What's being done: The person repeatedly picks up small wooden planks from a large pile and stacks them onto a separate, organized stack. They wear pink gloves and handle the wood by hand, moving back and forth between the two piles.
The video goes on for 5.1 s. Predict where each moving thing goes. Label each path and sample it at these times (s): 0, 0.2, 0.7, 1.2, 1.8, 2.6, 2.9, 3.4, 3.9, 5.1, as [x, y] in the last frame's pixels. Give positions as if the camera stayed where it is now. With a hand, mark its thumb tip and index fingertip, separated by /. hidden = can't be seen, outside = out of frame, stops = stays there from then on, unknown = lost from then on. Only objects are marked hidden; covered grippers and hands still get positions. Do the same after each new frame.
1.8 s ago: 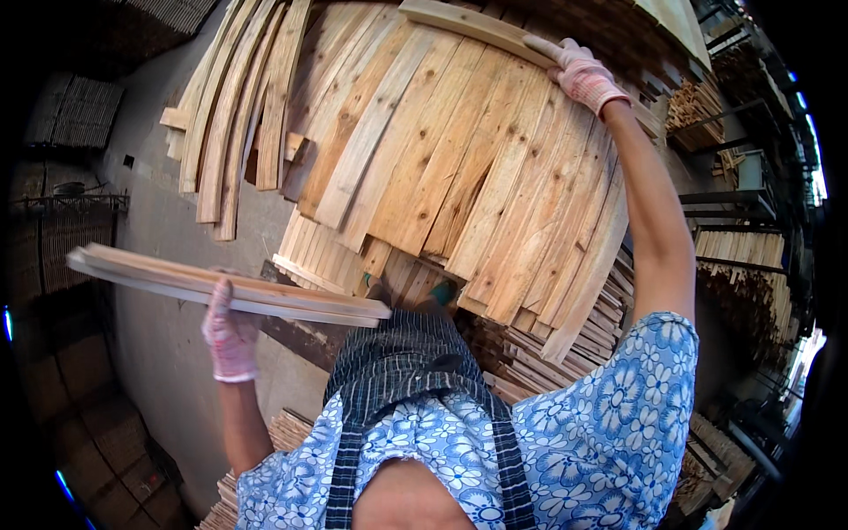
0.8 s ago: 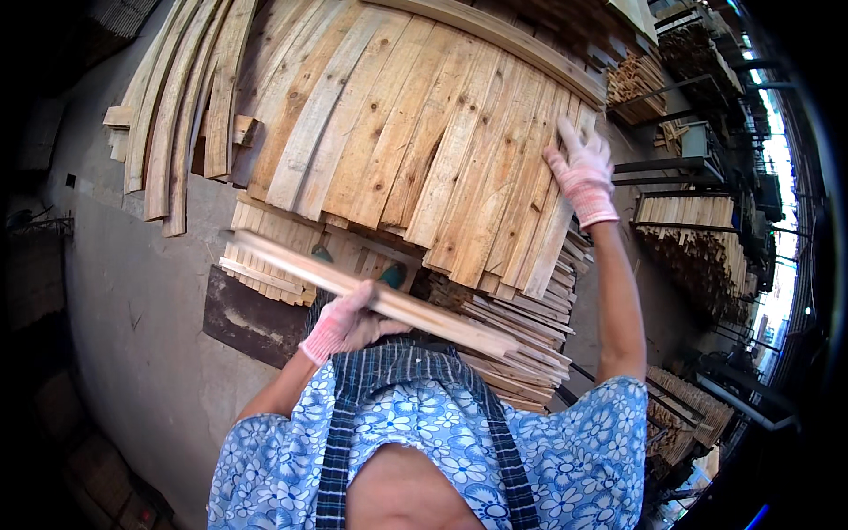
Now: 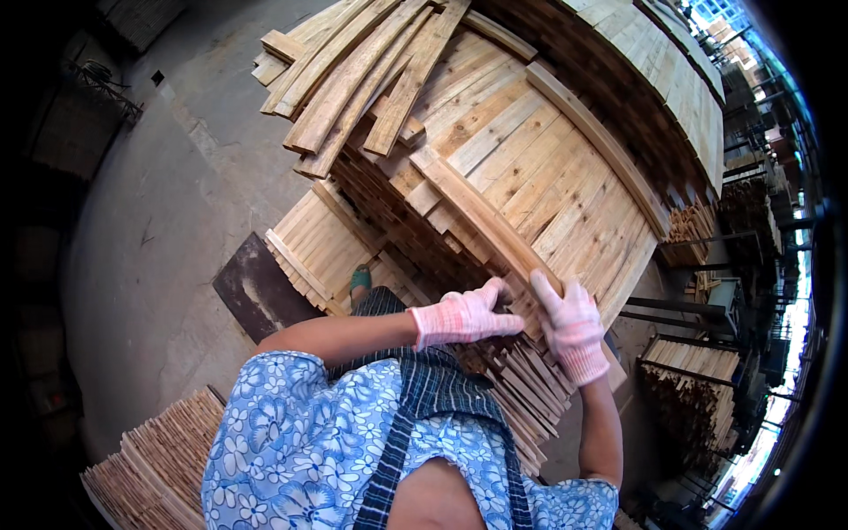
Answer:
tan wooden plank: hidden hidden hidden [334, 42] [314, 17] [368, 17] [329, 16] [318, 15] stops
pale wooden plank: hidden hidden hidden hidden [361, 5] [361, 5] [361, 5] [366, 16] [357, 44] [316, 8]
bunch of knotty wooden planks: [364, 79] [364, 79] [364, 79] [364, 79] [378, 72] [406, 60] [444, 88] [421, 80] [435, 82] [374, 57]
left hand: [516, 326]/[498, 291] [496, 271]/[524, 231] [454, 218]/[481, 192] [364, 36]/[355, 7] [345, 10]/outside [401, 18]/[402, 15] [363, 2]/[367, 9] [422, 46]/[419, 19] [410, 76]/[431, 44] [385, 13]/[387, 8]
right hand: [543, 313]/[536, 273] [540, 300]/[531, 264] [518, 284]/[509, 245] [487, 181]/[501, 147] [417, 60]/[453, 51] [431, 38]/[466, 44] [467, 75]/[505, 92] [437, 72]/[491, 59] [469, 82]/[519, 70] [405, 28]/[417, 37]

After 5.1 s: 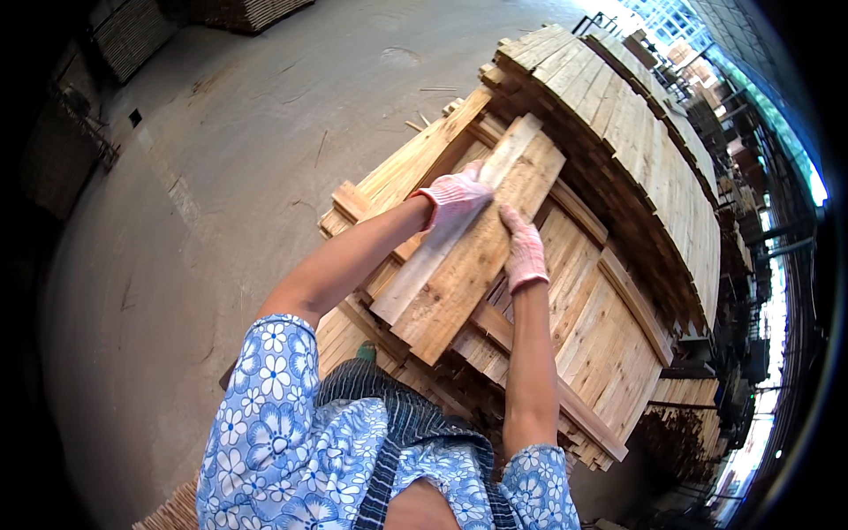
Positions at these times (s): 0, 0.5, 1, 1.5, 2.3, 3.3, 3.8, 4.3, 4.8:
tan wooden plank: [411, 179] [411, 172] [408, 153] [406, 147] hidden hidden hidden hidden hidden
pale wooden plank: [457, 219] [434, 199] [415, 170] [424, 164] hidden hidden hidden hidden hidden
bunch of knotty wooden planks: [480, 252] [459, 232] [440, 206] [434, 193] hidden hidden hidden hidden hidden
bundle of wooden planks: hidden hidden hidden hidden hidden [523, 505] [523, 488] [524, 483] [533, 498]
left hand: [493, 192]/[476, 163] [405, 157]/[397, 150] [409, 161]/[394, 144] [388, 157]/[375, 131] [506, 493]/[507, 486] [495, 444]/[477, 442] [500, 461]/[492, 451] [518, 471]/[513, 451] [523, 497]/[513, 477]
right hand: [503, 207]/[502, 204] [476, 196]/[485, 197] [460, 172]/[475, 187] [453, 174]/[476, 185] [505, 481]/[502, 481] [515, 486]/[514, 504] [524, 481]/[514, 500] [522, 477]/[505, 488] [522, 500]/[513, 501]

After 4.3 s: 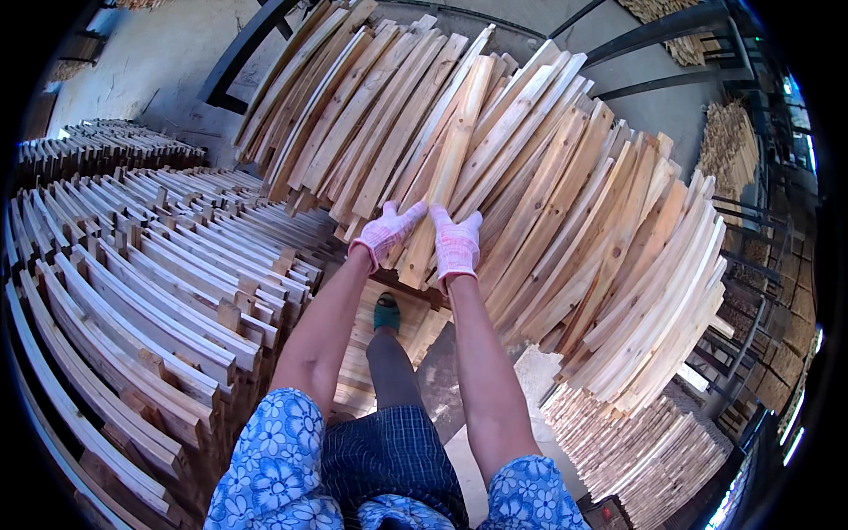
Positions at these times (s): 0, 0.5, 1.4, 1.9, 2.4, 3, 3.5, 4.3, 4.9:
bundle of wooden planks: [464, 172] [492, 186] [419, 246] [400, 318] [181, 321] [120, 489] [123, 487] [122, 461] [101, 421]
yellowish wooden plank: hidden hidden hidden hidden hidden hidden outside outside [162, 526]
left hand: [423, 209]/[390, 205] [471, 263]/[430, 243] [397, 280]/[396, 277] [386, 366]/[403, 365] outside/[291, 471] unknown
right hand: [435, 206]/[475, 216] [486, 248]/[500, 236] [403, 291]/[420, 280] [394, 379]/[420, 350] outside unknown

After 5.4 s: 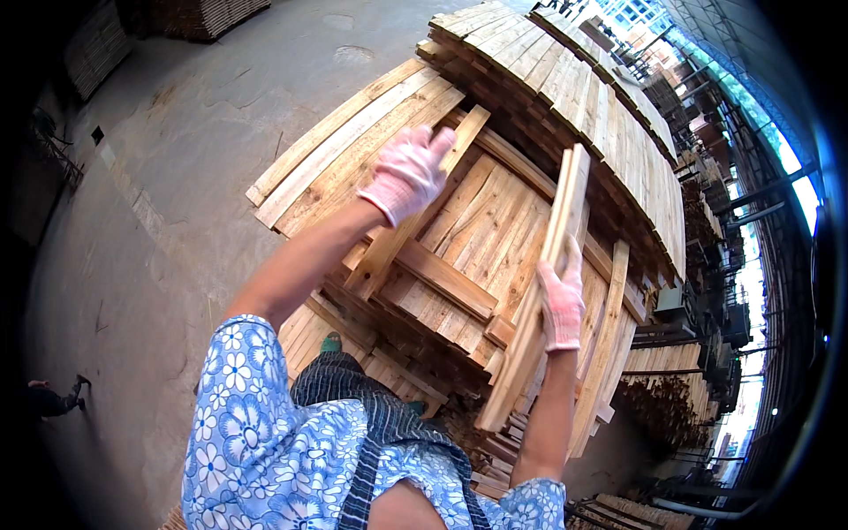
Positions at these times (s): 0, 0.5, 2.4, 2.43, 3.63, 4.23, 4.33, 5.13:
tan wooden plank: [325, 123] [346, 120] hidden hidden hidden hidden hidden hidden
left hand: [441, 173]/[444, 134] [340, 127]/[325, 129] [475, 344]/[503, 319] [479, 383]/[502, 365] [479, 451]/[468, 440] [476, 462]/[466, 462] [472, 460]/[463, 458] [502, 482]/[484, 475]
right hand: [540, 261]/[570, 233] [418, 162]/[458, 156] [577, 320]/[599, 308] [592, 363]/[615, 354] [489, 473]/[500, 489] [499, 481]/[494, 498] [498, 475]/[494, 493] [511, 491]/[501, 498]

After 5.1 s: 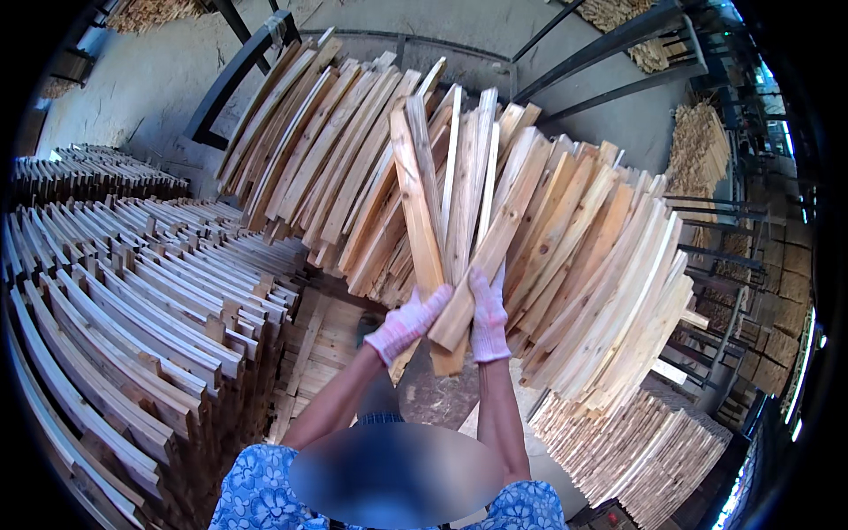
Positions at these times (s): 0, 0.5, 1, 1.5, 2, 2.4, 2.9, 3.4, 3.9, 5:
bundle of wooden planks: [461, 232] [468, 300] [561, 217] hidden [115, 524] [111, 480] [116, 505] [110, 496] [130, 529] hidden
pair of wooden planks: hidden hidden hidden hidden hidden hidden [129, 528] [121, 519] [155, 528] [146, 525]
left hand: [446, 289]/[435, 292] [462, 315]/[433, 299] [596, 392]/[468, 251] unknown
right hand: [473, 271]/[497, 256] [475, 348]/[484, 305] [566, 381]/[564, 302] unknown

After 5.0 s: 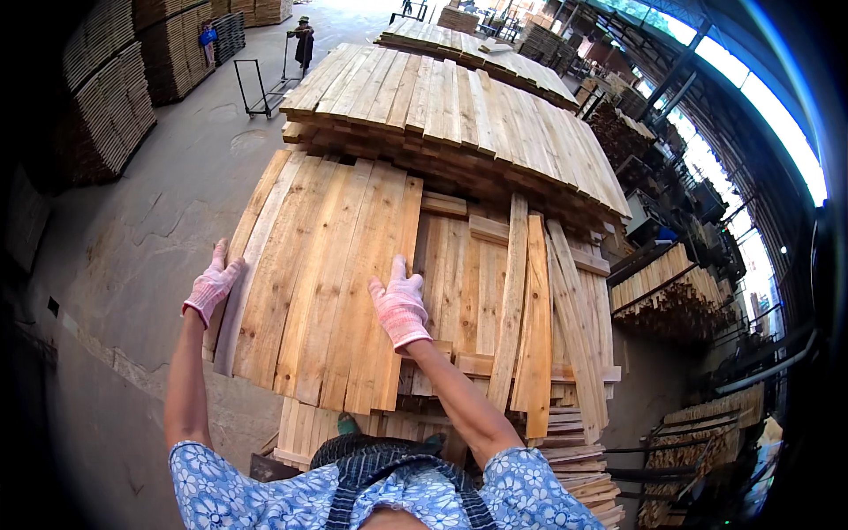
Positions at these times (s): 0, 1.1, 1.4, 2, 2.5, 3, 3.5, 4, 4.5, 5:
bundle of wooden planks: [523, 305] [545, 338] [487, 319] [431, 300] [454, 304] [459, 323] hidden hidden hidden hidden
pair of wooden planks: [387, 285] [367, 287] [367, 287] [367, 287] [367, 287] [367, 287] hidden hidden hidden hidden
long pale wooden plank: [511, 298] [453, 316] [315, 307] [321, 306] [321, 306] [321, 306] hidden hidden hidden hidden
small bunch of wooden planks: hidden hidden hidden hidden hidden hidden hidden [556, 455] [543, 433] [537, 448]
left hand: [236, 261]/[218, 241] [467, 303]/[441, 247] [341, 293]/[324, 252] [230, 269]/[218, 268] [233, 270]/[215, 264] [310, 272]/[294, 233] [533, 479]/[527, 471] [518, 440]/[508, 427] [513, 425]/[502, 432] [513, 429]/[502, 435]
right hand: [370, 281]/[401, 257] [543, 325]/[548, 294] [479, 301]/[492, 265] [414, 256]/[449, 236] [446, 281]/[457, 259] [489, 315]/[498, 285] [575, 466]/[577, 464] [540, 456]/[542, 469] [529, 437]/[539, 446] [538, 445]/[536, 462]

